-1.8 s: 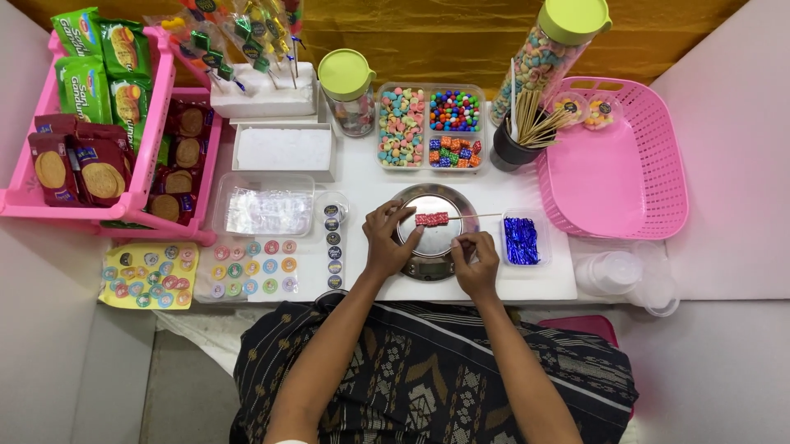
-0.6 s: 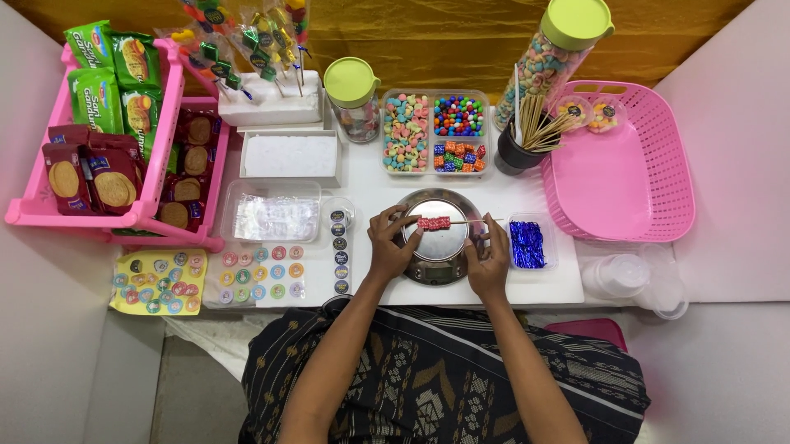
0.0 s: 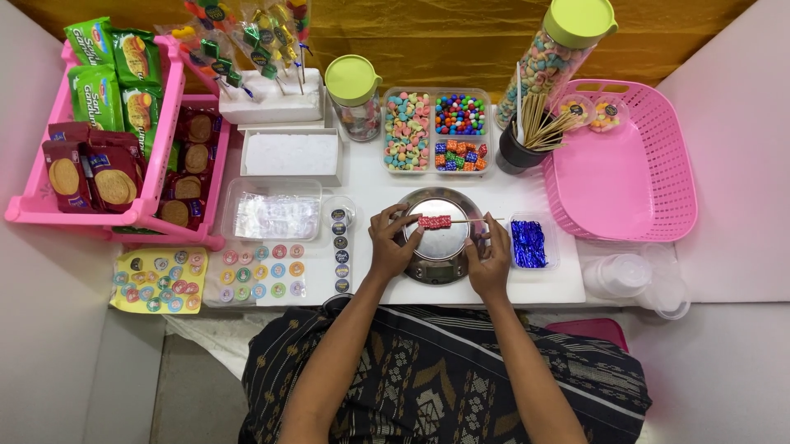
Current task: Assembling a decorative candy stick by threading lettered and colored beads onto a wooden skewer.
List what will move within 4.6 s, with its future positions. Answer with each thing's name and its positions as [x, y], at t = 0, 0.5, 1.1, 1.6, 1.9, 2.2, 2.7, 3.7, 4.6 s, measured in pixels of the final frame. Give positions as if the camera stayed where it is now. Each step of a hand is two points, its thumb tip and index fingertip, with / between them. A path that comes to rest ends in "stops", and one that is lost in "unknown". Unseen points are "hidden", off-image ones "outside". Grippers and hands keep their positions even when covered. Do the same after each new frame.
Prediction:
clear plastic wrapper bag: hidden hidden hidden hidden hidden hidden hidden [269, 210] [276, 188]
left hand: [422, 230]/[420, 216] [422, 230]/[421, 216] [422, 230]/[421, 216] [424, 230]/[418, 212] [423, 230]/[420, 214] [423, 230]/[420, 215] [417, 224]/[401, 197] [285, 219]/[273, 217] [287, 192]/[274, 193]
right hand: [469, 241]/[489, 214] [469, 241]/[487, 215] [468, 242]/[485, 216] [467, 242]/[483, 217] [468, 242]/[482, 219] [469, 242]/[483, 219] [468, 242]/[483, 219] [466, 242]/[478, 224] [468, 240]/[477, 231]

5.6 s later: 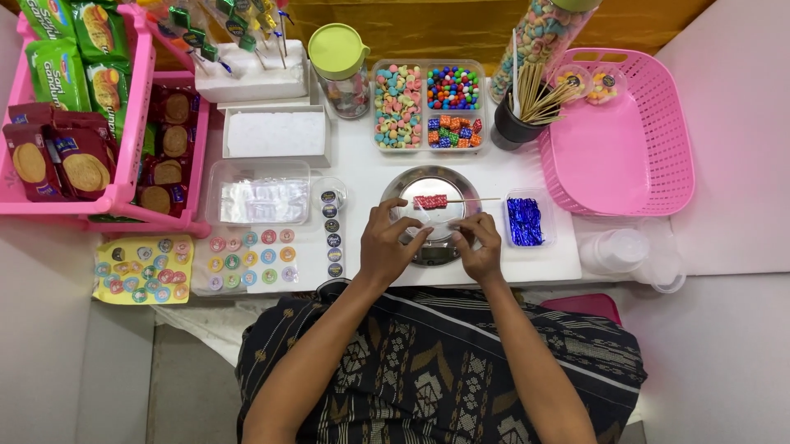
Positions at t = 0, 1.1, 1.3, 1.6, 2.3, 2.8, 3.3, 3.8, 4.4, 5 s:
left hand: [428, 229]/[418, 228] [417, 215]/[413, 218] [420, 214]/[414, 222] [415, 210]/[410, 222] [412, 207]/[408, 214] [424, 215]/[414, 227] [412, 205]/[410, 212] [411, 204]/[411, 206] [401, 199]/[406, 204] [398, 200]/[400, 200]
right hand: [453, 232]/[450, 225] [470, 221]/[464, 237] [476, 226]/[465, 230] [470, 223]/[479, 231] [461, 229]/[463, 227] [461, 232]/[461, 220] [465, 229]/[464, 220] [457, 235]/[458, 226] [457, 233]/[457, 221] [458, 233]/[459, 229]

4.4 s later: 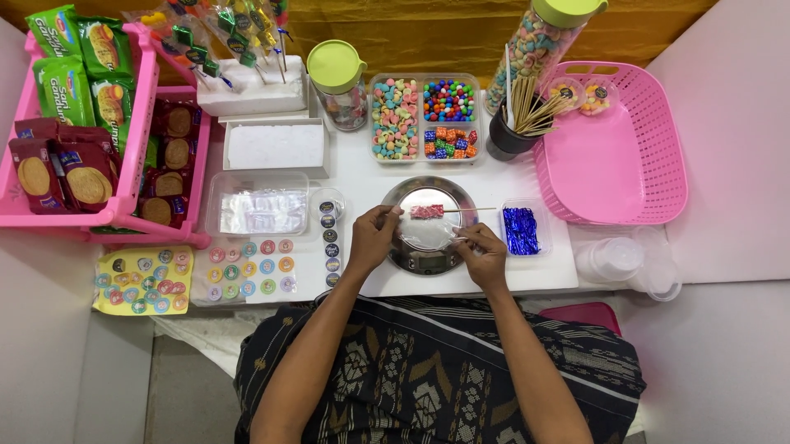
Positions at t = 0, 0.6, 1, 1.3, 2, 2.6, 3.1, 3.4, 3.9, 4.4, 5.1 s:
left hand: [397, 209]/[402, 213] [394, 209]/[397, 209] [405, 215]/[404, 220] [410, 217]/[408, 226] [415, 232]/[397, 192] [422, 229]/[412, 212] [422, 229]/[413, 213] [426, 230]/[413, 226] [413, 217]/[411, 211] [413, 214]/[410, 216] [411, 218]/[390, 198]
right hand: [453, 241]/[452, 230] [454, 241]/[455, 238] [468, 239]/[458, 237] [467, 234]/[459, 229] [446, 251]/[455, 225] [454, 240]/[451, 225] [444, 249]/[443, 230] [444, 245]/[444, 234] [438, 252]/[447, 228] [431, 260]/[441, 227] [433, 253]/[447, 221]

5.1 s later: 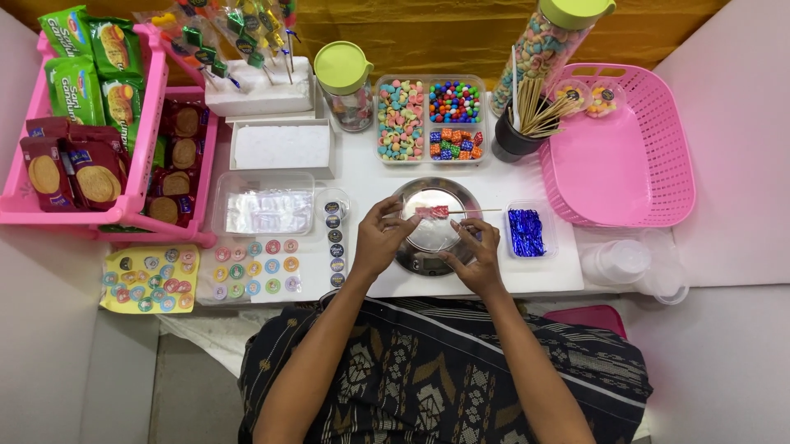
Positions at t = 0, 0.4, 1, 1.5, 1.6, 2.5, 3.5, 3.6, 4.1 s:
left hand: [416, 220]/[395, 199] [416, 218]/[400, 207] [418, 219]/[412, 199] [411, 217]/[402, 231] [409, 216]/[399, 230] [418, 216]/[412, 225] [429, 228]/[428, 216] [430, 232]/[431, 219] [420, 224]/[412, 212]
right hand: [438, 254]/[452, 223] [438, 257]/[450, 225] [439, 261]/[448, 228] [443, 256]/[445, 235] [442, 259]/[446, 233] [455, 245]/[444, 242] [459, 242]/[454, 236] [459, 240]/[456, 239] [446, 251]/[454, 228]

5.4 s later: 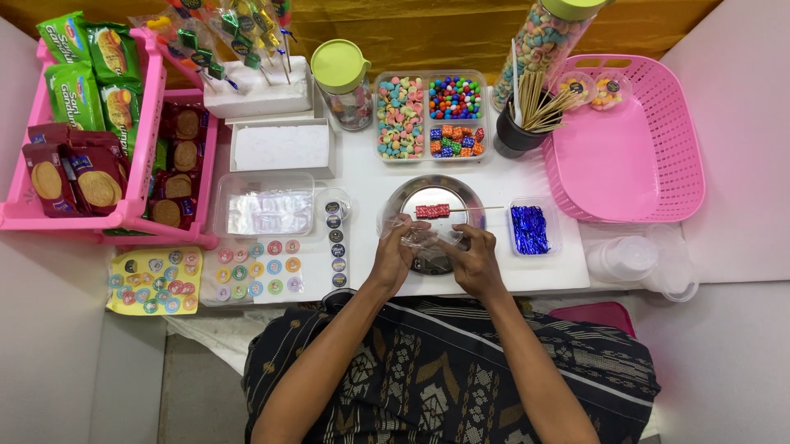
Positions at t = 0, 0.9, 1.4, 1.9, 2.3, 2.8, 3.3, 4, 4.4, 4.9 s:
clear plastic wrapper bag: [423, 239] [426, 244] [419, 242] [405, 237] [401, 230] [394, 234] [396, 240] [395, 235] stops
left hand: [408, 221]/[408, 218] [407, 222]/[411, 222] [390, 215]/[402, 218] [366, 211]/[380, 207] [378, 216]/[395, 197] [379, 212]/[395, 214] [365, 210]/[388, 213] [371, 210]/[387, 214] [375, 211]/[387, 218] [376, 207]/[392, 209]
right hand: [449, 249]/[435, 243] [433, 265]/[439, 237] [431, 267]/[439, 240] [444, 258]/[440, 247] [430, 257]/[439, 226] [424, 255]/[427, 231] [414, 261]/[419, 246] [425, 247]/[430, 247] [422, 252]/[421, 250] [419, 254]/[424, 236]

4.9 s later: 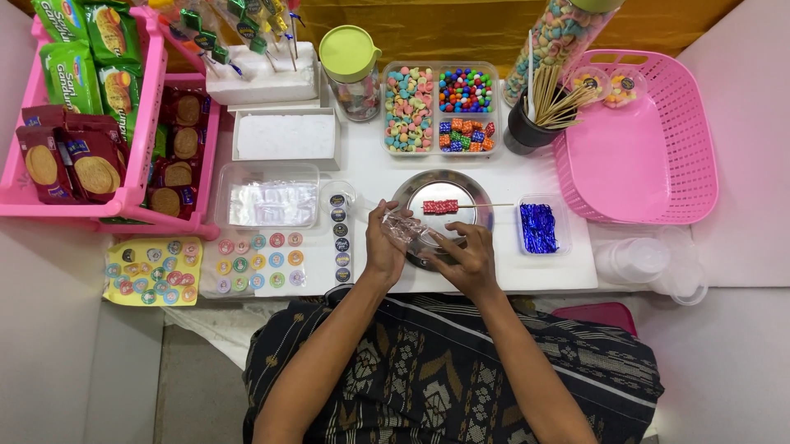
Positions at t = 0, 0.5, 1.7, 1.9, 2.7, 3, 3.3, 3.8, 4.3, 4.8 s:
wooden skewer with red dice beads: [448, 207] [448, 207] [448, 207] [448, 212] [449, 218] [448, 219] [448, 220] [438, 219] stops
clear plastic wrapper bag: [400, 227] [398, 223] [365, 211] [365, 210] [367, 208] [368, 209] [368, 211] [384, 210] [398, 211] [400, 209]
left hand: [381, 201]/[397, 204] [386, 211]/[405, 199] [349, 204]/[368, 186] [348, 204]/[366, 188] [352, 202]/[367, 187] [352, 202]/[367, 186] [351, 203]/[366, 187] [374, 202]/[384, 185] [415, 208]/[416, 188] [420, 213]/[421, 190]
right hand: [425, 251]/[431, 233] [428, 249]/[432, 235] [450, 215]/[452, 198] [449, 220]/[450, 205] [449, 224]/[450, 209] [449, 225]/[450, 210] [450, 226]/[450, 212] [440, 226]/[442, 212] [438, 226]/[443, 213] [452, 231]/[466, 216]

